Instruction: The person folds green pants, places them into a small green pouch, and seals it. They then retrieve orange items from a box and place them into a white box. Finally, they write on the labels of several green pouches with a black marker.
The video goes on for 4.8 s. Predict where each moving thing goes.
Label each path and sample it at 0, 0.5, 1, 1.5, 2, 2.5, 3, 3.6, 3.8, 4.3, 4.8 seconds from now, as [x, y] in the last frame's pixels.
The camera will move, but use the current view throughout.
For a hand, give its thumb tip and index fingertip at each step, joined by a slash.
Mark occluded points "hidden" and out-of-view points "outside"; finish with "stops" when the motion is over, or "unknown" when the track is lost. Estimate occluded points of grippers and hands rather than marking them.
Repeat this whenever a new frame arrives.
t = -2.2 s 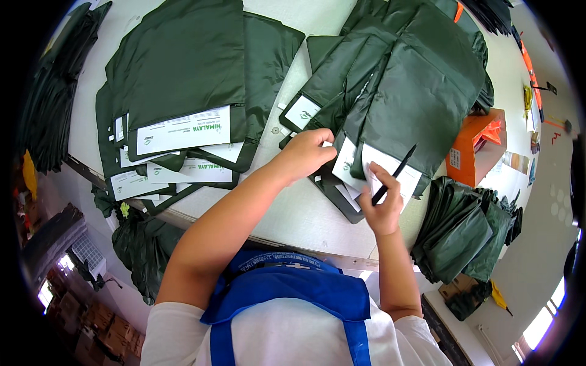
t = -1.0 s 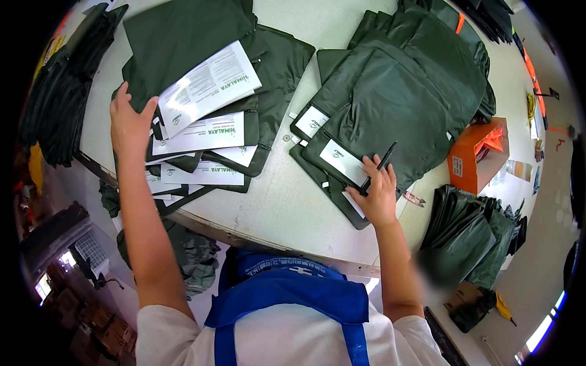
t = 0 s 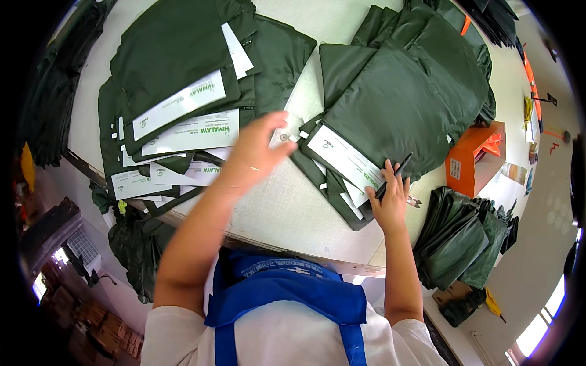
black marker pen: [394, 177] [358, 164] [338, 165] [347, 159] [367, 177] [337, 149] [347, 151] [344, 180] [327, 167] [327, 166] [353, 184]
green pouch with white label: [389, 124] [392, 126] [388, 124] [390, 123] [410, 128] [409, 127] [410, 127] [405, 140] stops
green pouch with white label: [343, 69] [343, 69] [343, 69] [343, 69] [343, 69] [343, 69] [343, 69] [346, 88] [345, 92] stops
left hand: [289, 145]/[286, 119] [306, 155]/[301, 146] [300, 145]/[298, 145] [314, 152]/[312, 154] [303, 134]/[300, 120] [300, 123]/[298, 125] [301, 124]/[300, 125] [281, 153]/[291, 143] [281, 164]/[289, 152] [282, 162]/[291, 151] [303, 184]/[303, 176]
right hand: [369, 189]/[384, 173] [348, 156]/[353, 156] [324, 158]/[332, 159] [325, 172]/[338, 155] [349, 165]/[351, 149] [322, 144]/[325, 139] [323, 144]/[331, 135] [324, 167]/[325, 153] [312, 163]/[314, 157] [311, 161]/[313, 155] [324, 197]/[341, 176]

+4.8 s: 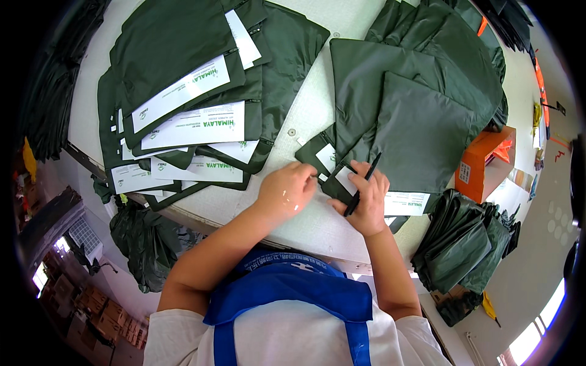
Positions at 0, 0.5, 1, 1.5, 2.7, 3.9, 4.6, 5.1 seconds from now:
black marker pen: [363, 184] [411, 191] [373, 225] [361, 216] [390, 175] [379, 189] [419, 120] [400, 138]
green pouch with white label: [419, 142] [430, 140] [422, 146] [422, 146] [408, 148] [176, 39] hidden hidden
green pouch with white label: [359, 91] [367, 102] [367, 102] [367, 102] [360, 97] hidden hidden hidden
green pouch with white label: [317, 153] [317, 153] [317, 153] [317, 153] [317, 153] [393, 157] [183, 49] [183, 49]
stack of green pouches: [446, 41] [446, 41] [446, 41] [446, 41] [446, 41] [446, 41] [440, 78] [430, 80]
left hand: [310, 181]/[311, 173] [325, 170]/[326, 164] [328, 191]/[327, 189] [327, 189]/[326, 190] [371, 174]/[367, 157] [327, 161]/[321, 136] [209, 74]/[200, 44] [358, 102]/[338, 74]
right hand: [332, 196]/[350, 175] [399, 181]/[406, 180] [352, 210]/[358, 206] [345, 206]/[351, 202] [380, 173]/[390, 160] [365, 192]/[380, 177] [402, 129]/[419, 111] [400, 136]/[403, 117]

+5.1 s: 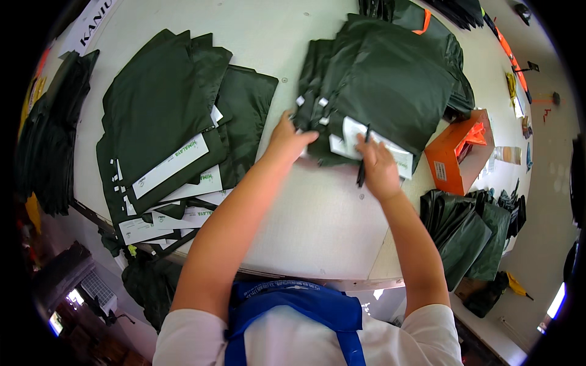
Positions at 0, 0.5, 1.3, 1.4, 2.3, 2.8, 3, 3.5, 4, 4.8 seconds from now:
black marker pen: [363, 157] [325, 239] [306, 201] [306, 201] [307, 227] [307, 228] [306, 227] [311, 216] [317, 210] [278, 208]
stack of green pouches: [380, 93] [318, 174] [318, 167] [318, 167] [316, 171] [314, 173] [314, 173] [317, 171] [320, 171] [307, 171]
left hand: [317, 135]/[296, 113] [250, 228]/[227, 203] [267, 199]/[263, 195] [267, 199]/[263, 195] [267, 225]/[265, 221] [268, 224]/[265, 221] [268, 222]/[266, 222] [275, 226]/[273, 225] [258, 220]/[255, 203] [244, 199]/[243, 200]
right hand: [363, 155]/[361, 137] [311, 248]/[311, 231] [288, 199]/[293, 196] [288, 199]/[293, 197] [289, 225]/[293, 224] [288, 226]/[293, 224] [288, 225]/[292, 224] [295, 217]/[293, 209] [303, 209]/[298, 199] [265, 207]/[262, 201]

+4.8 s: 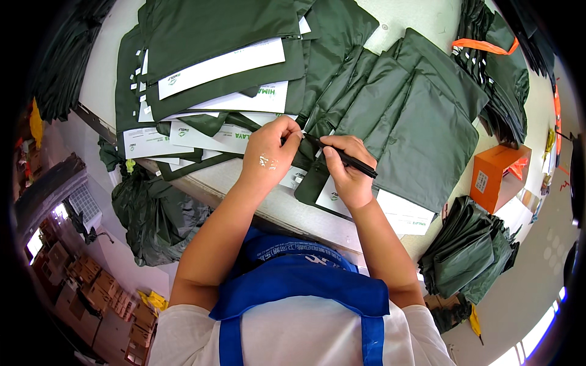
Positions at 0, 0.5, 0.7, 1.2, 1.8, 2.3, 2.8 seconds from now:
black marker pen: [342, 156] [368, 178] [360, 197] [341, 202] [357, 190] [371, 195] [355, 180]
stack of green pouches: [398, 128] [399, 130] [396, 132] [397, 135] [401, 134] [404, 136] [405, 141]
left hand: [299, 134]/[296, 135] [283, 190]/[284, 181] [295, 197]/[294, 184] [297, 182]/[299, 184] [299, 188]/[301, 182] [290, 153]/[279, 141] [300, 174]/[290, 149]
right hand: [326, 150]/[326, 142] [350, 170]/[350, 163] [340, 189]/[340, 183] [319, 195]/[320, 189] [341, 186]/[343, 176] [352, 186]/[357, 179] [347, 178]/[348, 172]

